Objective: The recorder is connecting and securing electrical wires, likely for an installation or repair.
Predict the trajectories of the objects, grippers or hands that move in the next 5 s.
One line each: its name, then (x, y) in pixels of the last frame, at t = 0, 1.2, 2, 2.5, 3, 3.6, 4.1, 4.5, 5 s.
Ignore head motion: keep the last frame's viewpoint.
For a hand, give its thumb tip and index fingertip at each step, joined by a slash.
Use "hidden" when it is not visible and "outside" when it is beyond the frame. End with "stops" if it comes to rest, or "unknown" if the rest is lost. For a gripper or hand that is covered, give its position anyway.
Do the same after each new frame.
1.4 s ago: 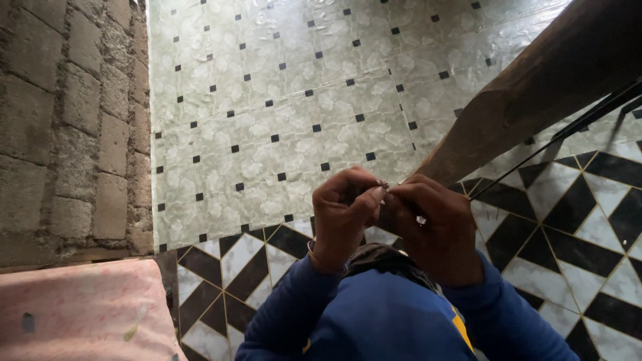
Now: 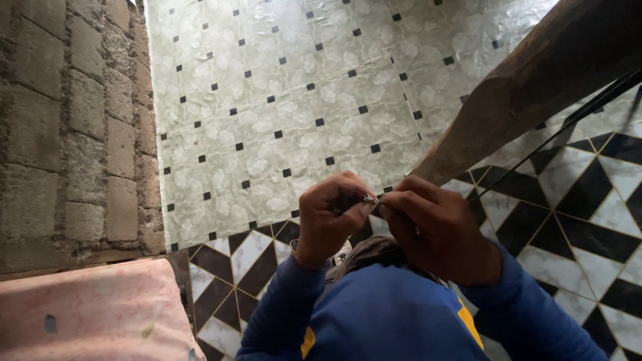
thin black wire: (492, 187) (492, 191) (490, 186) (491, 188) (491, 187) (487, 195) (494, 199) (501, 210) (489, 218)
small metal wire connector: (370, 200) (373, 196) (376, 195) (375, 199) (384, 216) (387, 217) (391, 219) (395, 220) (374, 192)
left hand: (368, 201)/(368, 197) (368, 197)/(368, 192) (370, 200)/(371, 196) (375, 202)/(374, 199) (387, 221)/(385, 208) (400, 251)/(390, 233) (398, 240)/(401, 211) (398, 218)/(396, 213) (362, 191)/(347, 170)
right hand: (385, 211)/(381, 204) (384, 209)/(387, 202) (389, 206)/(389, 198) (388, 213)/(389, 206) (392, 229)/(396, 230) (406, 234)/(399, 252) (414, 226)/(407, 240) (408, 226)/(410, 230) (394, 194)/(401, 194)

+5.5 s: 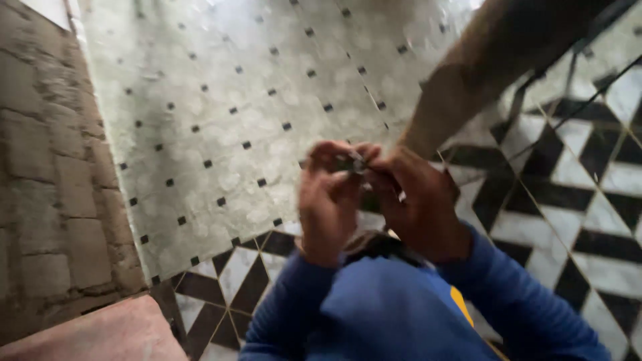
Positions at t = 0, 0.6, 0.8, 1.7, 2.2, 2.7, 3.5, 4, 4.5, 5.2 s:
thin black wire: (476, 178) (488, 100) (481, 102) hidden hidden hidden hidden hidden hidden hidden
left hand: (342, 170)/(338, 150) (372, 241)/(378, 219) (368, 236)/(371, 223) (372, 223)/(382, 222) (363, 227)/(381, 228) (366, 241)/(379, 242) (376, 275)/(396, 278) unknown
right hand: (377, 173)/(375, 167) (430, 136)/(424, 128) (430, 143)/(419, 129) (384, 257)/(384, 251) (355, 247)/(354, 240) (369, 282)/(377, 256) outside outside outside (435, 329)/(433, 329)

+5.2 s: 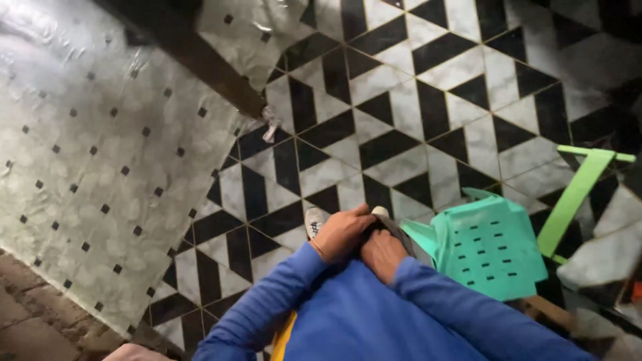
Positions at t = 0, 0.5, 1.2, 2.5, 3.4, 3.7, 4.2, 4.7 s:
left hand: (364, 239)/(373, 228) (363, 234)/(375, 222) (351, 222)/(357, 213) (367, 239)/(376, 225) (365, 237)/(359, 233) (374, 234)/(367, 231) (372, 229)/(367, 225) (386, 233)/(378, 229)
right hand: (370, 247)/(371, 249) (384, 239)/(386, 241) (395, 237)/(393, 233) (409, 254)/(405, 239) (381, 263)/(382, 257) (378, 241)/(376, 236) (374, 234)/(372, 229) (381, 239)/(381, 233)

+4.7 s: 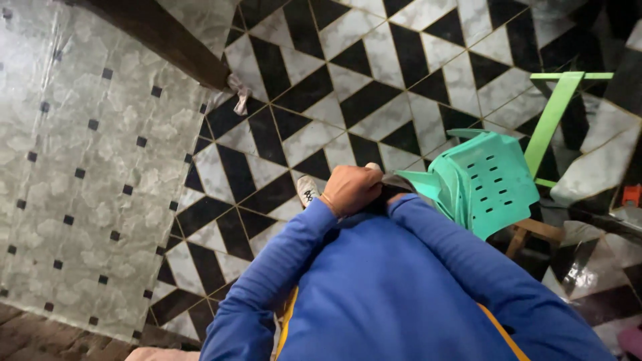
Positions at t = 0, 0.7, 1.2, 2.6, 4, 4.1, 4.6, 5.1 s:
left hand: (380, 186)/(371, 183) (377, 182)/(369, 182) (379, 185)/(371, 184) (369, 183)/(361, 180) (361, 193)/(353, 193) (360, 194)/(351, 194) (359, 191)/(351, 190) (363, 190)/(354, 190)
right hand: (373, 194)/(372, 189) (377, 198)/(376, 186) (357, 190)/(355, 182) (382, 206)/(367, 196) (343, 208)/(342, 205) (350, 204)/(350, 200) (340, 202)/(339, 195) (350, 204)/(348, 196)

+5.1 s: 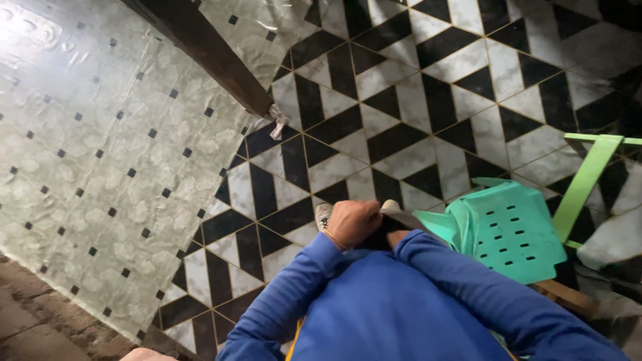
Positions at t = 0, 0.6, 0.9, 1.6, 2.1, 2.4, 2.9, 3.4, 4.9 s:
right hand: (365, 231)/(365, 222) (387, 236)/(387, 228) (383, 227)/(384, 221) (394, 233)/(396, 232) (400, 243)/(403, 243) (398, 239)/(401, 239) (394, 228)/(395, 226) (401, 240)/(399, 236) (372, 226)/(369, 217)

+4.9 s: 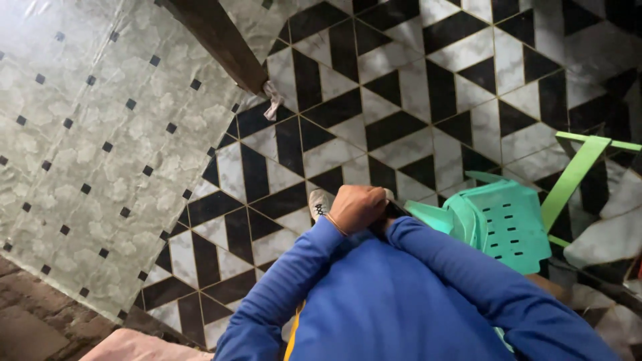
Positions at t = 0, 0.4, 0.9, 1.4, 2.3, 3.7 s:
left hand: (386, 200)/(377, 201) (383, 203)/(374, 205) (377, 207)/(370, 204) (371, 216)/(364, 210) (370, 225)/(365, 211) (343, 190)/(349, 195)
right hand: (360, 210)/(358, 201) (367, 213)/(370, 200) (372, 210)/(372, 198) (375, 218)/(373, 209) (402, 229)/(398, 221) (386, 230)/(382, 217)

